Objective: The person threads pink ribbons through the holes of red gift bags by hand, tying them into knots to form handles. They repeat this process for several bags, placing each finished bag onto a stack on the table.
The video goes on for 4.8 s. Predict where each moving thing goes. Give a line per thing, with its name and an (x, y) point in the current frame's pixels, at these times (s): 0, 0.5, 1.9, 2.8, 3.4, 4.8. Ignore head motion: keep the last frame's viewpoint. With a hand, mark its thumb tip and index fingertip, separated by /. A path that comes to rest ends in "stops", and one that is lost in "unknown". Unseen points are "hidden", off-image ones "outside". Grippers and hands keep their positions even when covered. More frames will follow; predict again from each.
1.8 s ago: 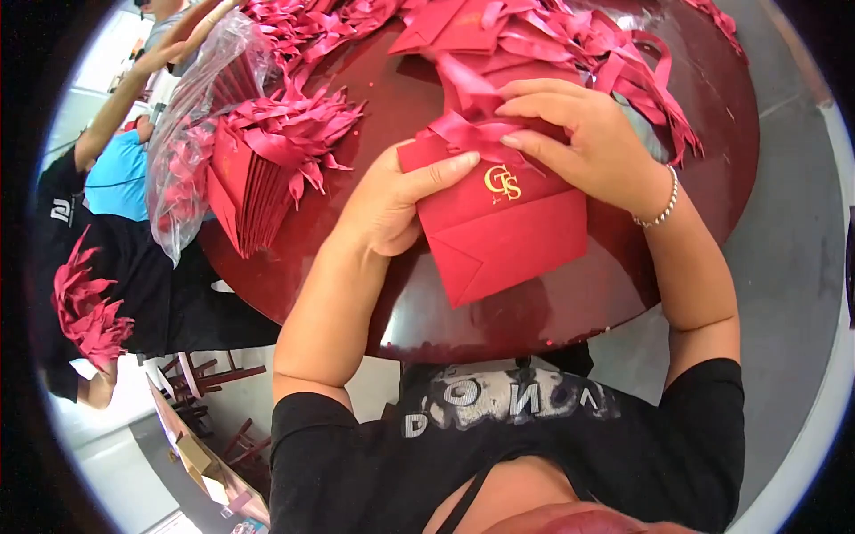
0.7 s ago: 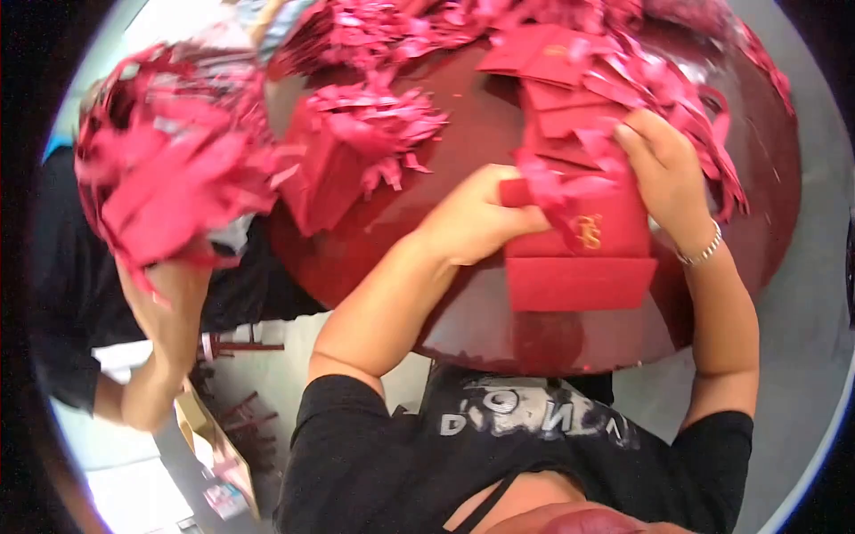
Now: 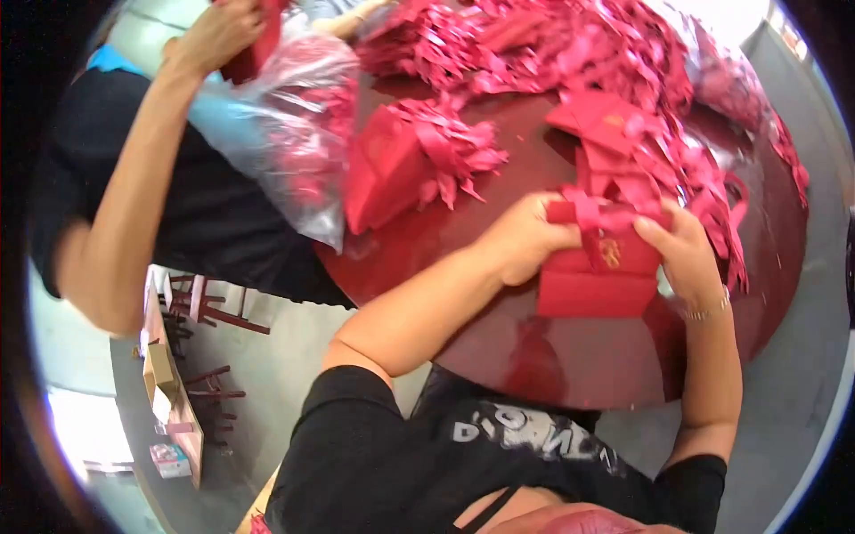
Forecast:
red gift bag with ribbon handles: (601, 256) (613, 259) (772, 195) (774, 216) (774, 216) hidden
red gift bag with ribbon handles: (597, 120) (597, 120) (597, 120) (597, 120) (589, 106) (772, 211)
left hand: (595, 234)/(607, 208) (587, 231)/(598, 220) (578, 192)/(596, 179) (604, 262)/(612, 259) (581, 202)/(567, 136) (598, 231)/(604, 235)
right hand: (637, 222)/(629, 205) (648, 217)/(643, 200) (788, 191)/(788, 219) (722, 166)/(737, 150) (619, 142)/(608, 120) (781, 237)/(788, 234)

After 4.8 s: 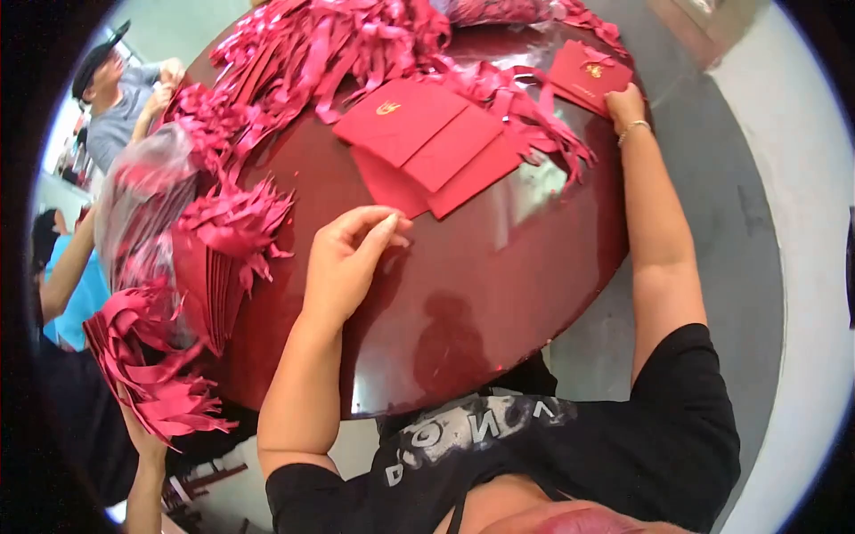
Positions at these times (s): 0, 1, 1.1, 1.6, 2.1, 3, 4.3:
red gift bag with gold logo: (405, 129) (351, 152) (342, 156) (335, 214) (411, 248) (454, 281) (422, 289)
left hand: (388, 221)/(398, 219) (381, 211)/(347, 180) (368, 202)/(339, 181) (301, 195)/(295, 176) (384, 232)/(361, 175) (410, 259)/(395, 237) (405, 249)/(389, 231)
right hand: (610, 93)/(617, 86) (399, 165)/(395, 132) (407, 154)/(396, 131) (392, 251)/(367, 242) (411, 208)/(397, 176) (431, 178)/(437, 167) (422, 185)/(427, 177)

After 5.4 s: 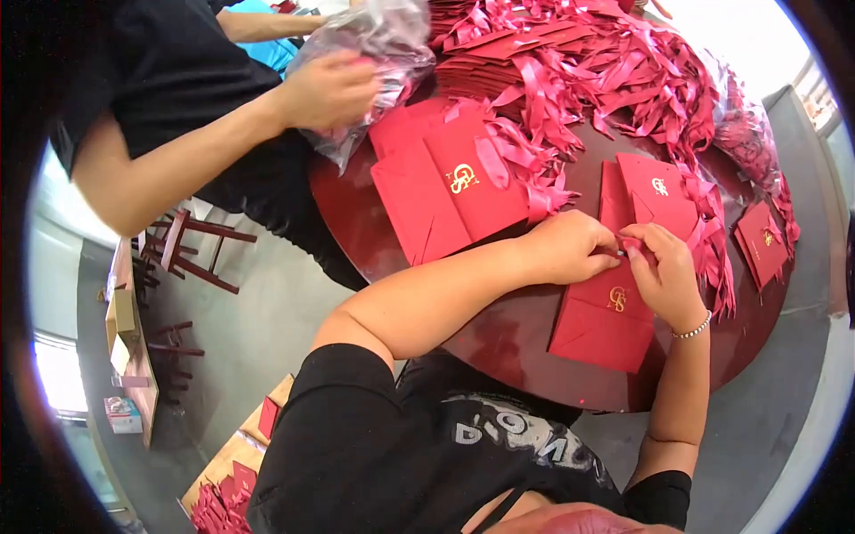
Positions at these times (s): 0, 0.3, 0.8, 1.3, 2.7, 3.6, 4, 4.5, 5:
red gift bag with gold logo: (608, 310) (605, 306) (610, 304) (610, 304) (588, 328) (585, 332) (587, 327) (602, 339) (603, 334)
pink satin ribbon: (635, 246) (637, 242) (634, 255) (633, 258) hidden hidden (617, 284) (621, 280) (626, 281)
left hand: (607, 268)/(609, 255) (605, 264)/(604, 247) (603, 246)/(602, 242) (602, 251)/(604, 245) (612, 281)/(607, 269) (613, 304)/(617, 282) (602, 286)/(610, 268) (601, 298)/(604, 281) (606, 289)/(609, 268)
right hand: (635, 250)/(630, 238) (628, 245)/(631, 240) (634, 257)/(630, 249) (618, 259)/(617, 260) (604, 289)/(628, 276) (628, 279)/(634, 276) (619, 262)/(624, 259) (637, 247)/(636, 246) (642, 282)/(640, 262)

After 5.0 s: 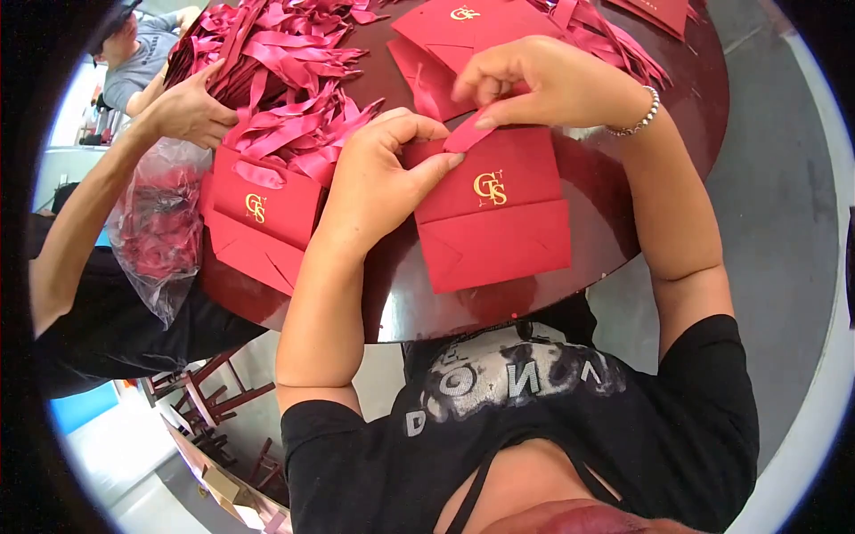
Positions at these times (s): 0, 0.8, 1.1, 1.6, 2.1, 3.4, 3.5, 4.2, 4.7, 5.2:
red gift bag with gold logo: (490, 207) (493, 203) (509, 218) (502, 227) (497, 239) (481, 257) (480, 261) (456, 307) (460, 306) (478, 249)
pink satin ribbon: (465, 135) (560, 141) (528, 274) (501, 273) (504, 274) (504, 254) (512, 255) (515, 309) (501, 319) (505, 267)
left hand: (452, 162)/(438, 138) (430, 151)/(436, 126) (490, 132)/(482, 120) (488, 164)/(481, 154) (481, 176)/(483, 143) (483, 206)/(488, 169) (493, 213)/(490, 184) (474, 271)/(462, 254) (486, 267)/(474, 248) (491, 211)/(484, 197)
right hand: (479, 123)/(466, 103) (660, 115)/(649, 106) (573, 274)/(560, 266) (529, 181)/(520, 172) (517, 189)/(518, 178) (504, 184)/(524, 151) (506, 186)/(527, 162) (514, 237)/(492, 212) (527, 238)/(510, 216) (511, 176)/(507, 167)

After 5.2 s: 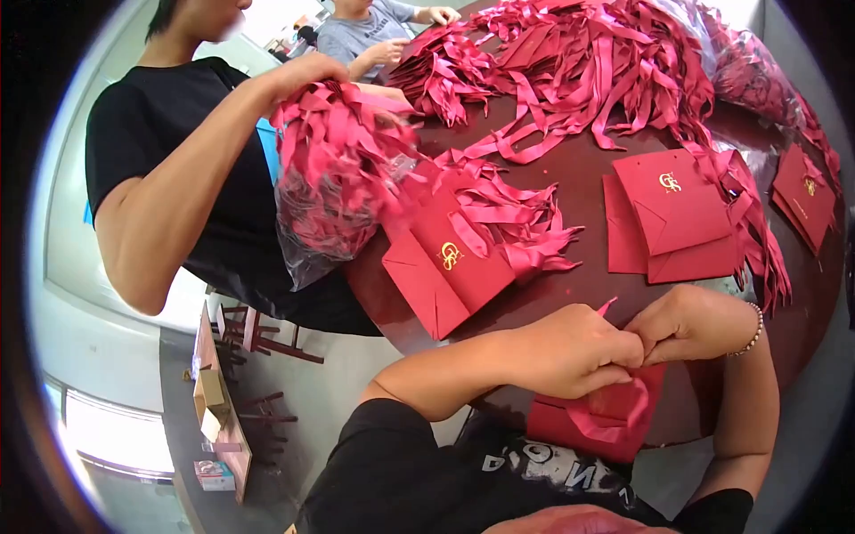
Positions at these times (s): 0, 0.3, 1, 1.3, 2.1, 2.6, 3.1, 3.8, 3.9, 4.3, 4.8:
red gift bag with gold logo: (596, 407) (612, 367) (613, 375) (609, 374) (616, 364) (650, 402) (651, 417) (657, 420) (650, 417) (650, 408) (640, 399)
pink satin ribbon: (605, 429) (620, 380) (607, 365) (604, 361) (612, 326) (645, 391) (654, 398) (661, 405) (654, 403) (646, 386) (642, 353)
left hand: (620, 386)/(622, 374) (622, 328)/(634, 318) (620, 322)/(643, 303) (613, 319)/(635, 292) (615, 317)/(619, 304) (596, 418)/(615, 407) (588, 451)/(610, 437) (599, 444)/(622, 432) (601, 433)/(623, 423) (627, 397)/(655, 351) (639, 361)/(635, 365)
right hand: (646, 368)/(647, 359) (649, 305)/(656, 298) (676, 272)/(678, 272) (646, 272)/(657, 264) (633, 325)/(641, 319) (668, 334)/(656, 312) (638, 331)/(608, 340) (609, 345)/(624, 349) (608, 337)/(626, 340) (641, 270)/(658, 270) (666, 248)/(675, 252)

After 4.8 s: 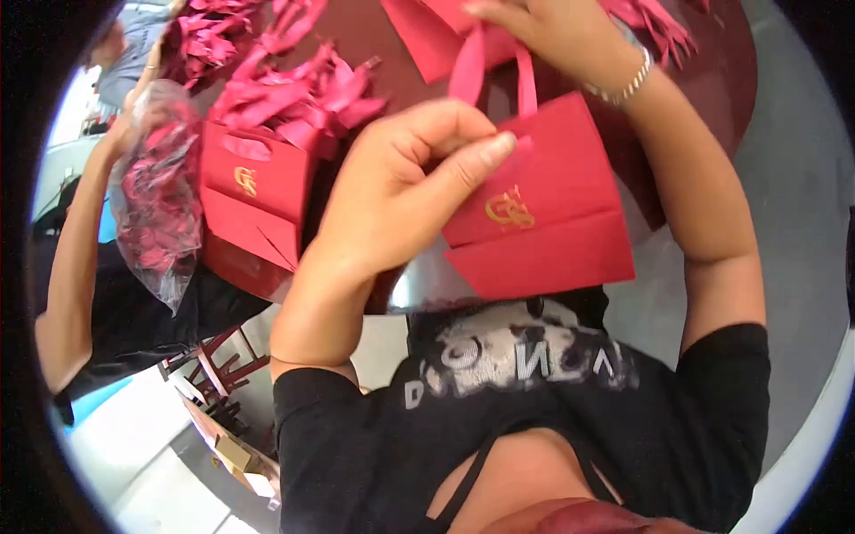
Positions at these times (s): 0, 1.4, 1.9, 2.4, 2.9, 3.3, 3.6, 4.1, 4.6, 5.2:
red gift bag with gold logo: (534, 203) (489, 103) (508, 117) (508, 135) (524, 139) (523, 139) (509, 134) (510, 135) (505, 136) (504, 161)
pink satin ribbon: (508, 144) (364, 10) (467, 20) (425, 52) (476, 52) (471, 48) (437, 50) (432, 55) (439, 50) (448, 44)
pink satin ribbon: hidden hidden hidden hidden outside outside outside outside (511, 8) (520, 21)
left hand: (500, 152)/(499, 160) (344, 63)/(329, 24) (443, 112)/(415, 71) (448, 107)/(429, 80) (452, 111)/(435, 96) (454, 113)/(439, 101) (447, 120)/(429, 93) (445, 119)/(438, 102) (442, 123)/(434, 88) (444, 122)/(437, 89)
right hand: (475, 15)/(495, 17) outside (498, 43)/(503, 20) (484, 92)/(486, 64) outside outside outside (500, 39)/(494, 27) (467, 92)/(464, 80) (455, 104)/(468, 105)

